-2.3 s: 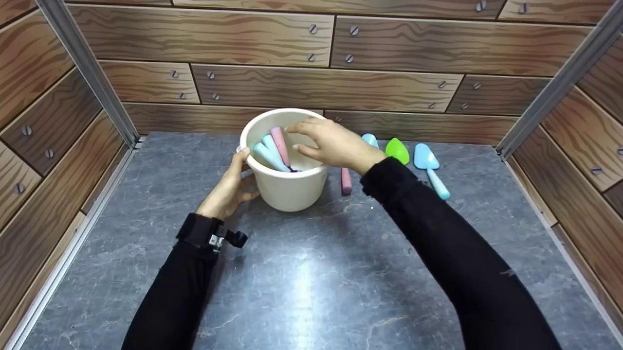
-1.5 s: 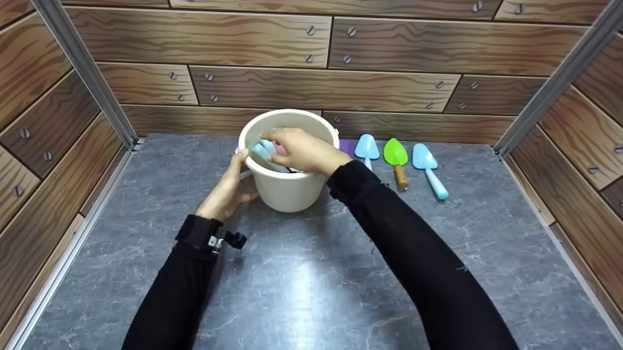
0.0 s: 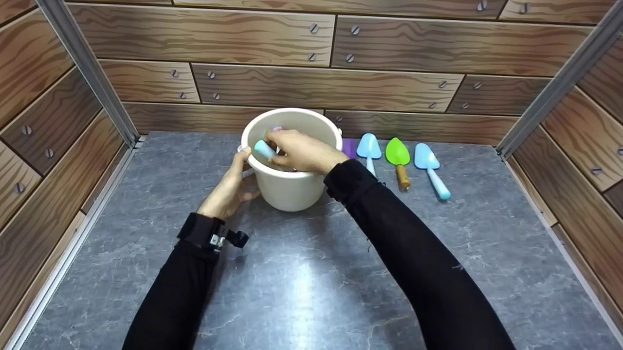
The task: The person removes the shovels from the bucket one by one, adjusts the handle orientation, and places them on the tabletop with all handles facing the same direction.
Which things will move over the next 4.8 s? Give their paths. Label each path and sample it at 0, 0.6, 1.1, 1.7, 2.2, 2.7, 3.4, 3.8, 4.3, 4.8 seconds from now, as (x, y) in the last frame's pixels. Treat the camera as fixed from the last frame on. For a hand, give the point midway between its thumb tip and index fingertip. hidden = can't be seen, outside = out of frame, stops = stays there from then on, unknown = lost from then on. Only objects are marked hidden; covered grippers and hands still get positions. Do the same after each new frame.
light blue shovel: (267, 153) (279, 138) (294, 145) (305, 136) (315, 125) (332, 114) (364, 112) (377, 119) (385, 135) (382, 147)
right hand: (279, 161) (286, 144) (290, 136) (303, 123) (316, 114) (339, 107) (377, 105) (392, 113) (400, 129) (395, 146)

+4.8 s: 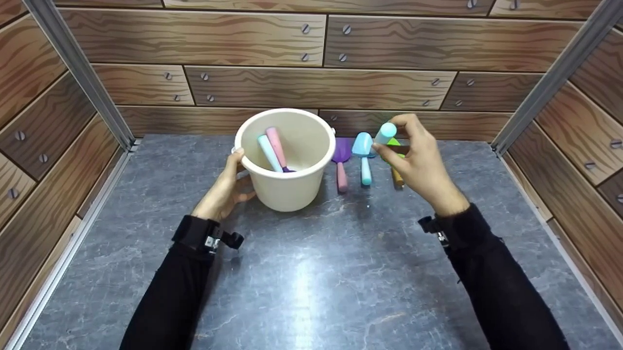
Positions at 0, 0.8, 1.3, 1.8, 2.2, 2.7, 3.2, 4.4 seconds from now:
light blue shovel: (375, 146) (369, 163) (365, 173) (368, 176) (368, 182) (366, 189) (366, 194) (365, 206)
right hand: (388, 144) (378, 163) (374, 171) (376, 175) (375, 183) (372, 194) (372, 204) (372, 243)

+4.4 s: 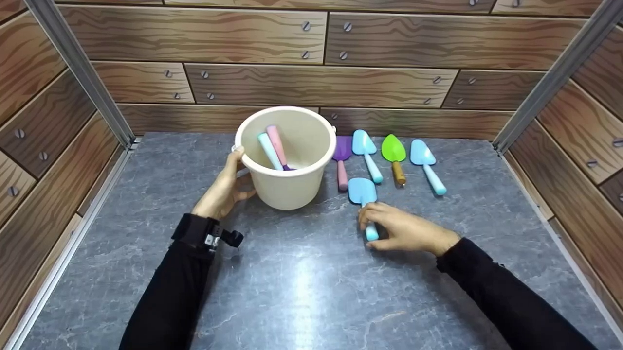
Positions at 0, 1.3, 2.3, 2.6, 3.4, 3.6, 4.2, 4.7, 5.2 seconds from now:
purple shovel with pink handle: (277, 146) (277, 146) (277, 146) (277, 146) (277, 146) (277, 146) (277, 146) (276, 142) (264, 148)
right hand: (372, 241) (366, 201) (341, 158) (329, 155) (302, 149) (296, 147) (287, 141) (281, 146) (274, 155)

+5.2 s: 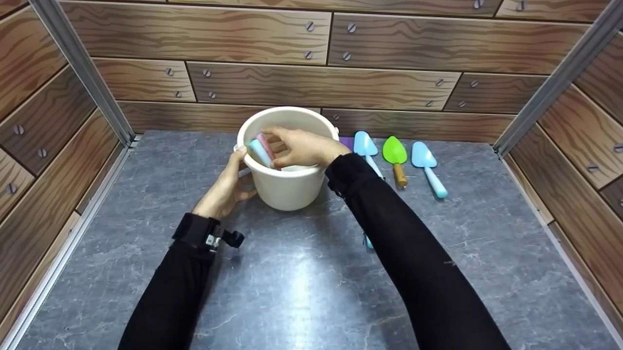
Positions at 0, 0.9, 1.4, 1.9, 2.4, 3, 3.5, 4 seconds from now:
light blue shovel: (262, 154) (259, 158) (259, 158) (265, 151) (270, 150) (285, 152) (294, 146) (301, 138)
right hand: (276, 155) (268, 164) (269, 164) (274, 163) (278, 160) (285, 147) (294, 137) (302, 127)

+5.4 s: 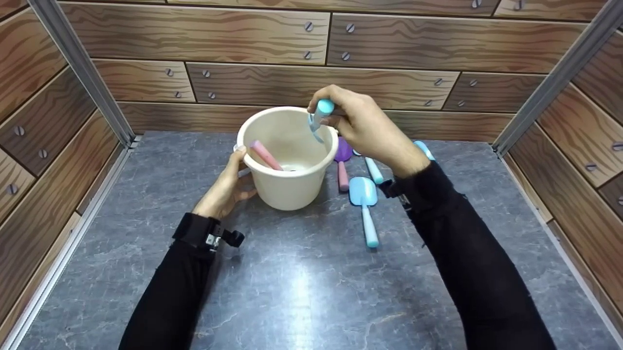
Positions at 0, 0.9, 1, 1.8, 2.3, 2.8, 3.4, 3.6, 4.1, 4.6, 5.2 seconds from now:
light blue shovel: (317, 120) (349, 116) (354, 117) (378, 136) (393, 148) (403, 165) (404, 180) (402, 185) (402, 192) (402, 199) (399, 212)
right hand: (324, 121) (362, 119) (368, 119) (391, 139) (404, 151) (410, 166) (410, 184) (408, 188) (410, 197) (411, 215) (406, 245)

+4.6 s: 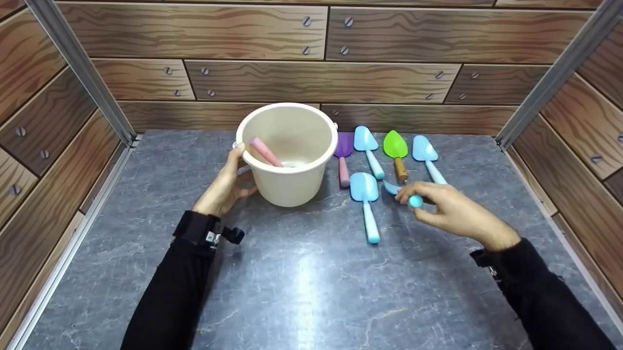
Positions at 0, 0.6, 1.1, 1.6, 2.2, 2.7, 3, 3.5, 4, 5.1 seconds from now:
light blue shovel: (401, 193) (398, 207) (398, 211) stops
right hand: (412, 210) (408, 240) (408, 254) (401, 238) (390, 205) (379, 184) (369, 177) (349, 167) (326, 162) (284, 153)

